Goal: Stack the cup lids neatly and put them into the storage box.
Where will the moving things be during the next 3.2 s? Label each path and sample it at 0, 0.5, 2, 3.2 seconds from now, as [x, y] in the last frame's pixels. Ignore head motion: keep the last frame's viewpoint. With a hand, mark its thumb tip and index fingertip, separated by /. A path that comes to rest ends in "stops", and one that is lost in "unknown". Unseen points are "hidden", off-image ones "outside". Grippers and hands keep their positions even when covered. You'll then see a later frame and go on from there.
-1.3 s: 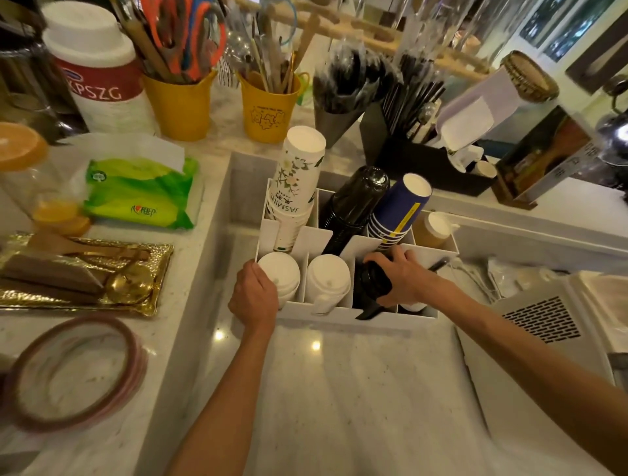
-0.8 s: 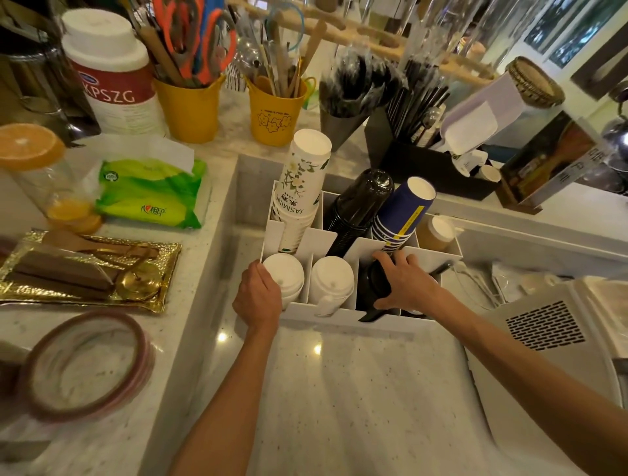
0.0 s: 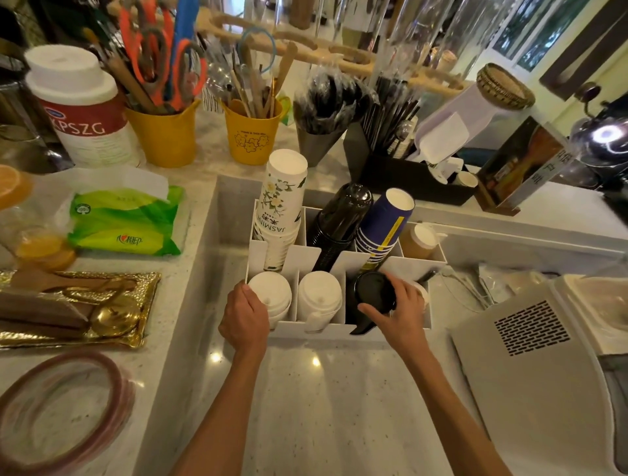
right hand: [360, 301]/[389, 273] [360, 302]/[390, 276] [366, 303]/[394, 269] [432, 329]/[428, 325]

